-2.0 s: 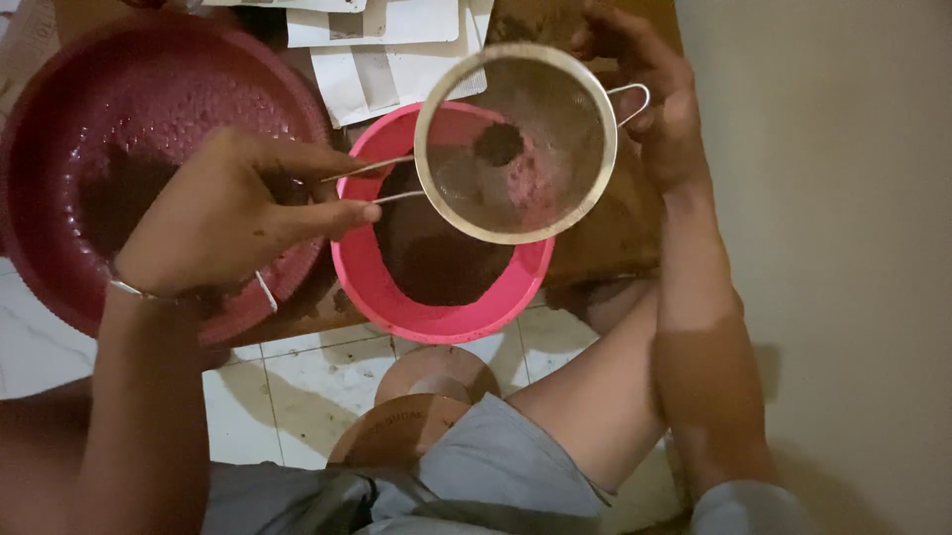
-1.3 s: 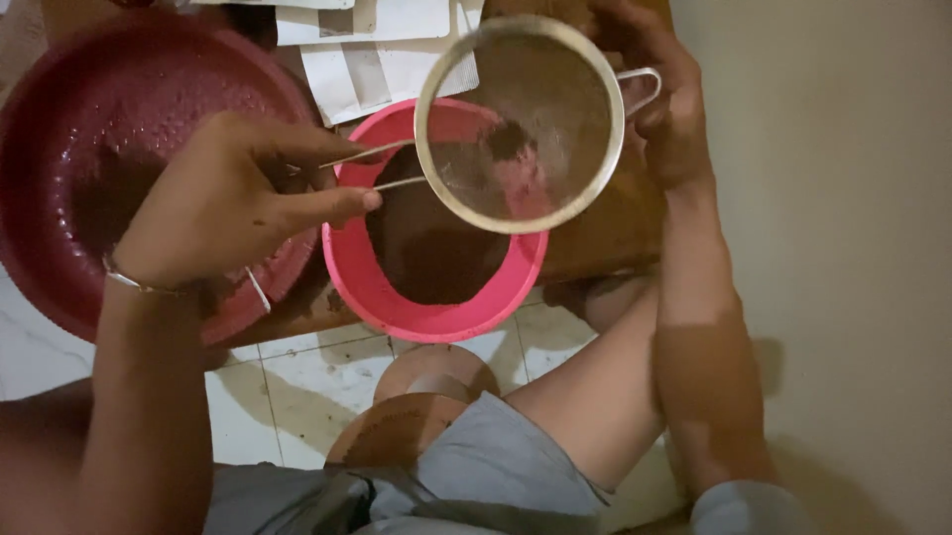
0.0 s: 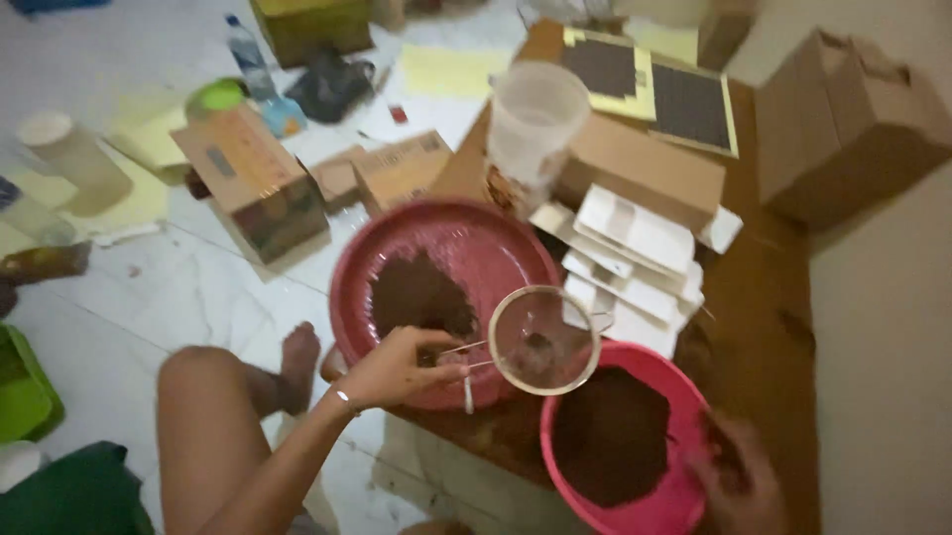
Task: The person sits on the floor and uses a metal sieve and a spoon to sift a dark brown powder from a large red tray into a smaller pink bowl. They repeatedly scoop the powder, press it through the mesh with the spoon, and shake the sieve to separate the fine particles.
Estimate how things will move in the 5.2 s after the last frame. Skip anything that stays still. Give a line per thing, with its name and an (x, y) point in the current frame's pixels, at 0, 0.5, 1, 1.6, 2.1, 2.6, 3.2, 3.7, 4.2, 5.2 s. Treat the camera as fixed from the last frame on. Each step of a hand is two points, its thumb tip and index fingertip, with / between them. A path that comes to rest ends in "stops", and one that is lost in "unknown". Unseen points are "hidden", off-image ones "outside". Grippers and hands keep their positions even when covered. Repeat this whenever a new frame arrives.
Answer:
metal mesh sieve: (543, 340) (404, 286) (392, 258) (389, 257) (399, 262) (380, 249) (366, 222) stops
metal spoon: (467, 379) (467, 379) (457, 370) (461, 354) (441, 289) (482, 275) (478, 259) (457, 299) (439, 290) (459, 258)
pink plastic bowl: (628, 438) (596, 435) stops
left hand: (465, 375)/(461, 361) (329, 324)/(334, 314) (329, 305)/(334, 292) (322, 305)/(329, 291) (334, 308)/(339, 294) (319, 299)/(327, 285) (314, 278)/(320, 270) stops
right hand: (688, 454)/(704, 411) (480, 506)/(485, 496) (449, 415)/(440, 443) (469, 392)/(451, 420) (467, 350)/(472, 355) (482, 336)/(497, 352) (479, 281)/(495, 285) (470, 309)/(471, 299) (461, 309)/(456, 299) (452, 271)/(472, 272)

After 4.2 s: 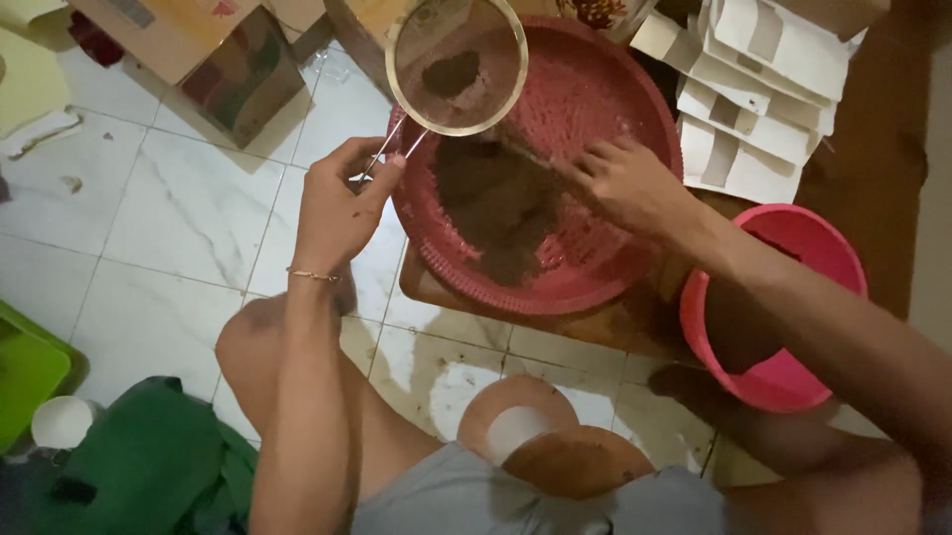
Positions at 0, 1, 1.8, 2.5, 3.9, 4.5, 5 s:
metal mesh sieve: (457, 61) (462, 60) (468, 70) (473, 71) (474, 61) (478, 75) (497, 98)
metal spoon: (531, 155) (546, 106) (509, 140) (473, 161) (545, 94) (578, 143) (589, 100)
left hand: (396, 162)/(393, 146) (395, 162)/(400, 148) (400, 159)/(403, 147) (404, 154)/(409, 145) (400, 149)/(409, 140) (407, 157)/(413, 148) (425, 175)/(429, 166)
right hand: (570, 176)/(561, 163) (551, 125)/(568, 122) (528, 154)/(508, 134) (523, 185)/(496, 166) (564, 117)/(550, 94) (640, 145)/(620, 151) (640, 138)/(624, 120)

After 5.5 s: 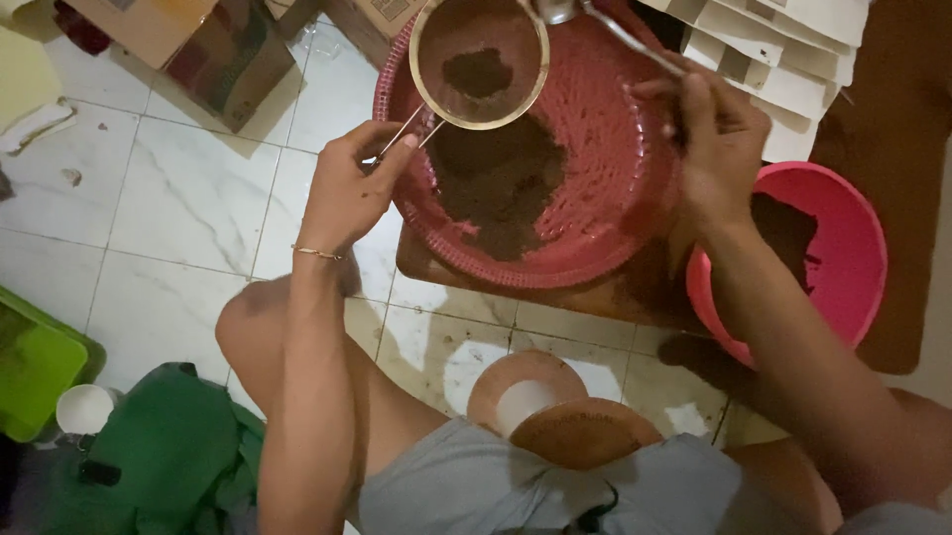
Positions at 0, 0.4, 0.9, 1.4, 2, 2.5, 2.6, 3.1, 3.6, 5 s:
metal mesh sieve: (479, 59) (462, 41) (468, 49) (466, 53) (456, 23) (516, 63) (533, 79) (561, 138) (597, 136) (852, 235)
metal spoon: (617, 33) (604, 147) (599, 199) (604, 185) (590, 202) stops
left hand: (410, 143)/(412, 134) (396, 131)/(399, 124) (401, 136)/(403, 127) (398, 140)/(399, 133) (386, 136)/(389, 129) (457, 169)/(453, 153) (470, 180)/(461, 168) (506, 244)/(503, 231) (532, 268)/(527, 248) (747, 277)/(733, 240)
right hand: (691, 80)/(670, 58) (638, 180)/(628, 172) (655, 222)/(633, 216) (645, 215)/(623, 212) (607, 340)/(617, 310) (582, 349)/(574, 327) (593, 345)/(587, 321) (702, 404)/(681, 347) (814, 242)/(794, 209) (915, 223)/outside

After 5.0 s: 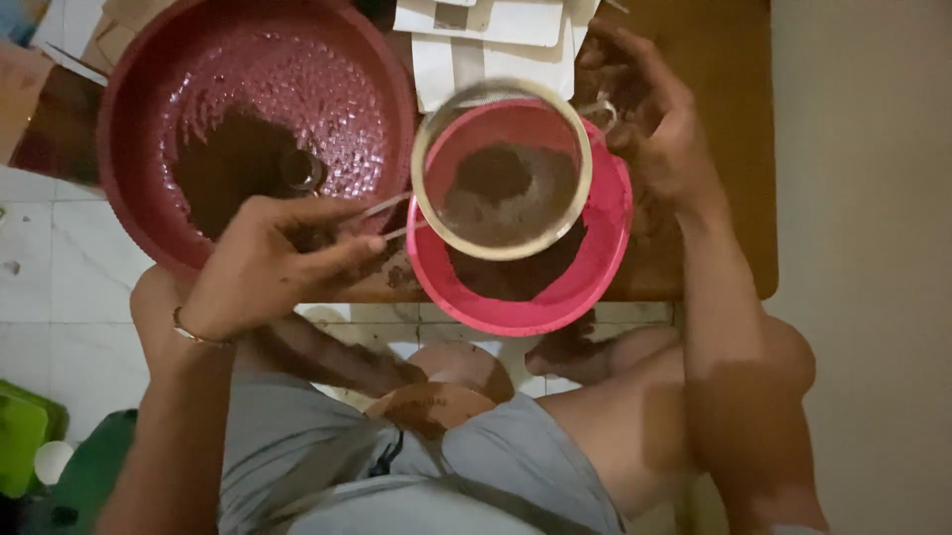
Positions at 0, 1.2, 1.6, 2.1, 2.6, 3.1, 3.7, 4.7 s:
metal mesh sieve: (501, 169) (480, 208) (520, 193) (562, 157) (585, 158) (594, 130) (520, 123) (126, 210)
metal spoon: (311, 190) (311, 190) (311, 190) (311, 190) (311, 190) (311, 190) hidden (263, 196)
left hand: (371, 250)/(375, 210) (341, 279)/(342, 251) (376, 261)/(384, 216) (413, 232)/(421, 193) (438, 220)/(444, 189) (441, 213)/(451, 182) (392, 224)/(392, 189) (141, 333)/(138, 310)
right hand: (586, 132)/(596, 29) (582, 183)/(557, 62) (629, 123)/(624, 26) (660, 116)/(670, 21) (688, 124)/(698, 21) (698, 122)/(711, 24) (685, 117)/(685, 33) (296, 232)/(337, 178)

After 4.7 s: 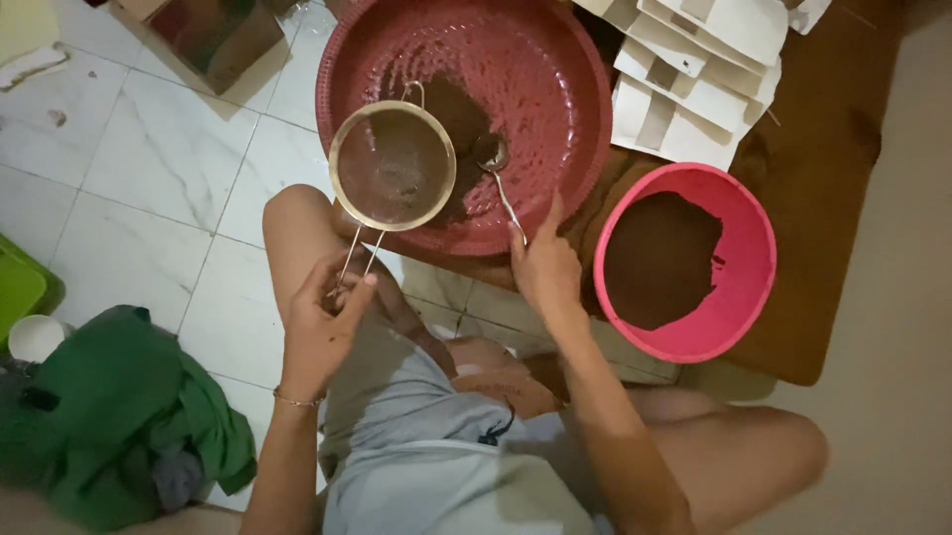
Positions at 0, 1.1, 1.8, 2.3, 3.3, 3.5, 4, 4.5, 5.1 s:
metal mesh sieve: (391, 165) (404, 163) (389, 148) (377, 142) (395, 153) (376, 141) (348, 136) (354, 141) (361, 139)
metal spoon: (503, 193) (524, 160) (519, 194) (457, 239) (467, 165) (501, 198) (465, 245) (450, 212) (435, 218)
left hand: (370, 281)/(358, 255) (382, 275)/(367, 247) (363, 263)/(350, 237) (352, 258)/(338, 232) (366, 263)/(354, 238) (352, 254)/(339, 229) (326, 250)/(317, 223) (326, 254)/(316, 226) (333, 254)/(327, 223)
right hand: (506, 230)/(553, 196) (563, 224)/(544, 216) (542, 250)/(541, 225) (488, 271)/(484, 258) (513, 241)/(509, 209) (541, 256)/(532, 234) (528, 293)/(501, 267) (505, 269)/(480, 234) (481, 264)/(462, 238)

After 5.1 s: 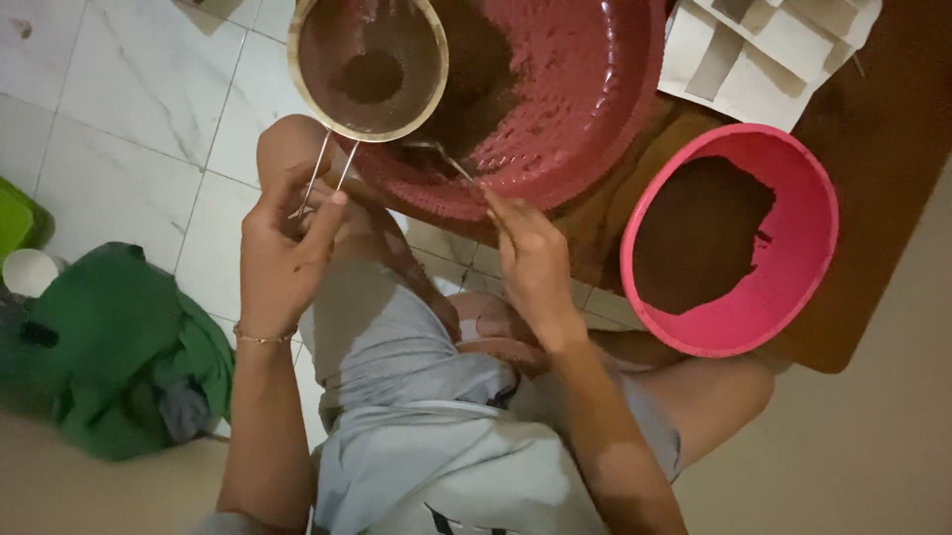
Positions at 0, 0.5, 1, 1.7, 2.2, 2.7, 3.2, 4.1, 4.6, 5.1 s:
metal mesh sieve: (369, 61) (370, 66) (376, 62) (375, 62) (385, 63) (390, 66) (393, 61) (402, 70) stops
metal spoon: (454, 165) (447, 171) (442, 181) (433, 163) (433, 166) (431, 165) (436, 166) (450, 164) (455, 165) (464, 161)
left hand: (335, 200)/(329, 163) (339, 202)/(329, 168) (339, 196)/(330, 162) (337, 201)/(325, 163) (341, 200)/(334, 164) (344, 203)/(338, 167) (350, 203)/(343, 164) (359, 209)/(349, 175) (355, 205)/(347, 169) (363, 208)/(353, 171)
right hand: (502, 219)/(483, 189) (491, 226)/(473, 196) (487, 237)/(467, 204) (462, 222)/(451, 190) (470, 227)/(453, 195) (473, 223)/(455, 191) (472, 224)/(458, 192) (492, 220)/(473, 185) (506, 229)/(484, 194) (512, 220)/(490, 186)

